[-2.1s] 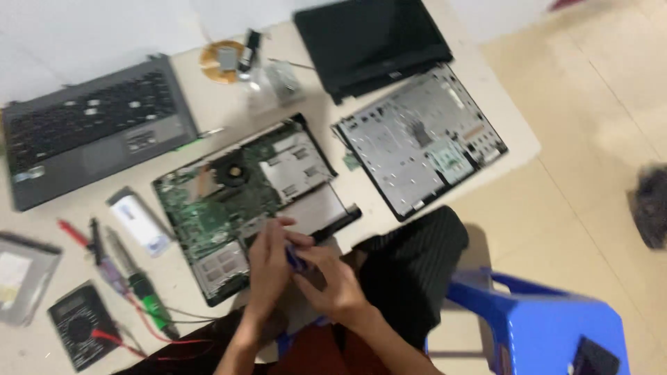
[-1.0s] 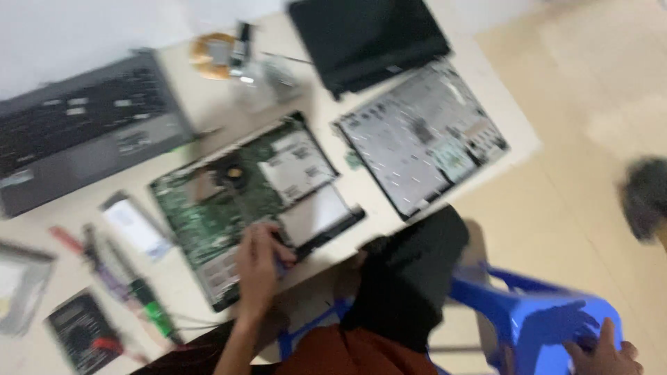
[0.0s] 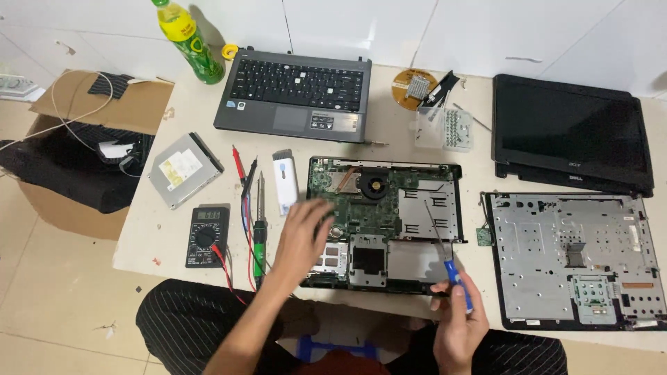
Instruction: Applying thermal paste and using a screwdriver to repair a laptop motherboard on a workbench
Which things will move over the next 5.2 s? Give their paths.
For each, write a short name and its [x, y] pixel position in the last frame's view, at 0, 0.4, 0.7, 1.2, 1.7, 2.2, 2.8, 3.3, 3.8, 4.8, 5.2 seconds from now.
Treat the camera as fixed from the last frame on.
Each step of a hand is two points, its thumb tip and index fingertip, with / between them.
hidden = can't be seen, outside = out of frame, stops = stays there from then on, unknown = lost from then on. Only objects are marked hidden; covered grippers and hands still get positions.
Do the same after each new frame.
blue-handled screwdriver: [447, 260] [439, 258] [435, 259] [434, 260] [362, 229] [359, 222] [373, 228] [370, 203] [384, 208] [371, 197] [363, 224]
left hand: [333, 221]/[335, 204] [343, 192]/[340, 171] [343, 189]/[341, 169] [333, 189]/[340, 177] [330, 187]/[339, 181] [330, 188]/[340, 179] [335, 190]/[343, 183] stops
right hand: [457, 288]/[460, 270] [451, 285]/[452, 269] [447, 283]/[446, 266] [440, 282]/[443, 268] [361, 250]/[370, 234] [355, 239]/[364, 224] [379, 241]/[378, 229] [373, 207]/[372, 204] [380, 215]/[379, 211] [375, 200]/[374, 197] [364, 237]/[369, 222]

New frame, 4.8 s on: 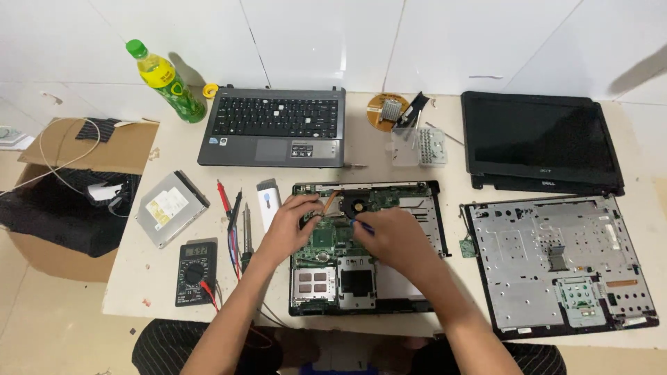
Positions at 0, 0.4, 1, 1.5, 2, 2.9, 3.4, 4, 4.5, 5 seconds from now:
blue-handled screwdriver: [352, 221] [348, 248] [341, 276] [398, 326] [414, 336] [363, 279] [268, 239] [265, 253] [273, 261] [261, 253]
left hand: [318, 216]/[326, 208] [319, 217]/[325, 207] [320, 219]/[325, 208] [336, 231]/[342, 221] outside [309, 272]/[311, 252] [281, 245]/[279, 227] [265, 253]/[258, 244] [283, 264]/[274, 257] [263, 246]/[258, 246]
right hand: [356, 223]/[356, 220] [350, 261]/[354, 245] [343, 298]/[349, 275] [400, 349]/[412, 328] [419, 362]/[429, 347] [361, 278]/[365, 275] [326, 242]/[320, 227] [332, 260]/[325, 252] [323, 263]/[322, 255] [319, 255]/[320, 256]

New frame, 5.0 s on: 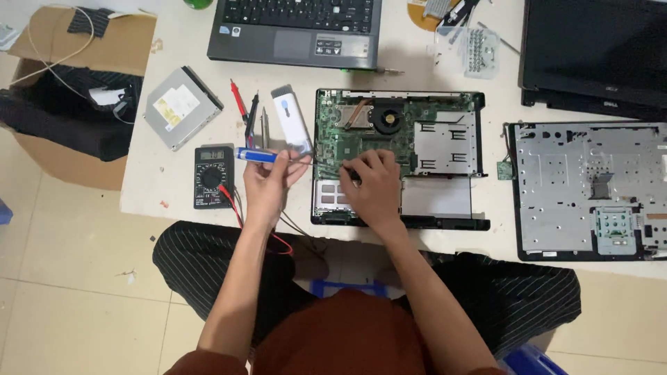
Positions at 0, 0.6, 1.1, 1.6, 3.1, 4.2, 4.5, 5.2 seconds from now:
blue-handled screwdriver: [283, 159] [283, 159] [283, 152] [293, 227] [369, 297] [365, 268] [368, 272] [356, 268]
left hand: [285, 152]/[280, 151] [284, 151]/[280, 152] [280, 140]/[279, 141] [314, 244]/[317, 244] [380, 288]/[376, 297] [390, 307]/[365, 291] [391, 306]/[367, 293] [379, 281]/[368, 281]
right hand: [345, 166]/[345, 168] [343, 166]/[344, 166] [342, 166]/[343, 167] [402, 286]/[400, 283] [400, 293]/[395, 296] [392, 301]/[392, 297] [390, 304]/[395, 286] [409, 284]/[403, 275]

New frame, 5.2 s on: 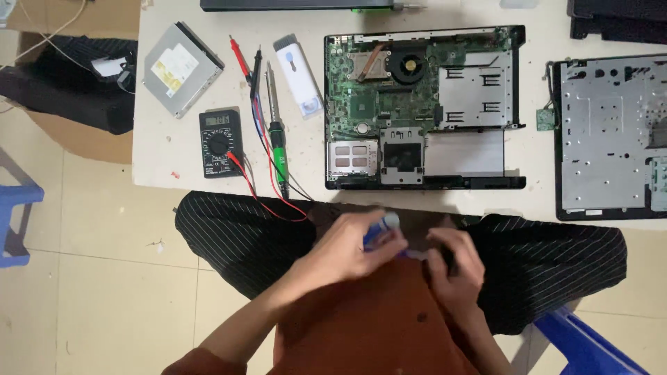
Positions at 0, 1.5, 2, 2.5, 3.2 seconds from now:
blue-handled screwdriver: [379, 231] [440, 144] [428, 107] [406, 109] [387, 94]
left hand: [405, 244]/[392, 244] [377, 120]/[380, 117] [377, 118]/[380, 116] [359, 111]/[370, 100] [348, 137]/[356, 126]
right hand: [437, 247]/[430, 238] [438, 138]/[445, 141] [405, 105]/[418, 102] [387, 115]/[396, 102] [372, 91]/[380, 89]

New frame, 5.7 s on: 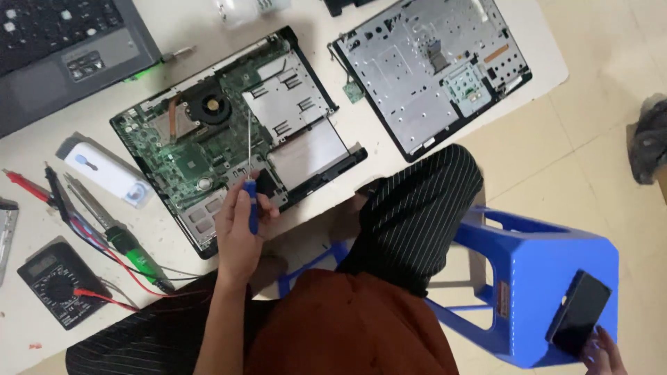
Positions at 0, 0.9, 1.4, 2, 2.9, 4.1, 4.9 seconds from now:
blue-handled screwdriver: [250, 175] [248, 181] [248, 181] [213, 177] [211, 184] [219, 182] [217, 183]
black smartphone: hidden [578, 316] [579, 316] [580, 281] [575, 315] [593, 318] [600, 328]
left hand: [241, 193]/[254, 172] [240, 197]/[254, 176] [240, 198]/[253, 176] [225, 192]/[205, 171] [213, 198]/[203, 190] [220, 194]/[209, 188] [220, 195]/[208, 188]

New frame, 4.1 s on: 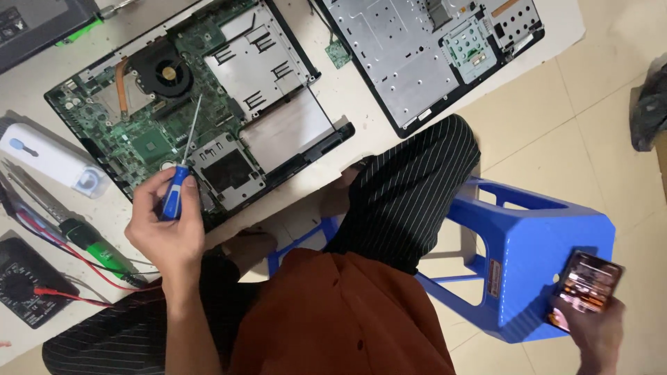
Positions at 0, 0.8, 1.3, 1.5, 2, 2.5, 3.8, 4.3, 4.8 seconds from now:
right hand: [553, 298]/[569, 292] [593, 314]/[599, 302] [591, 315]/[598, 302] [593, 316]/[598, 303] [599, 306]/[601, 305] [606, 301]/[602, 307] [606, 298]/[599, 304] [602, 308]/[598, 301] [601, 307]/[598, 301]

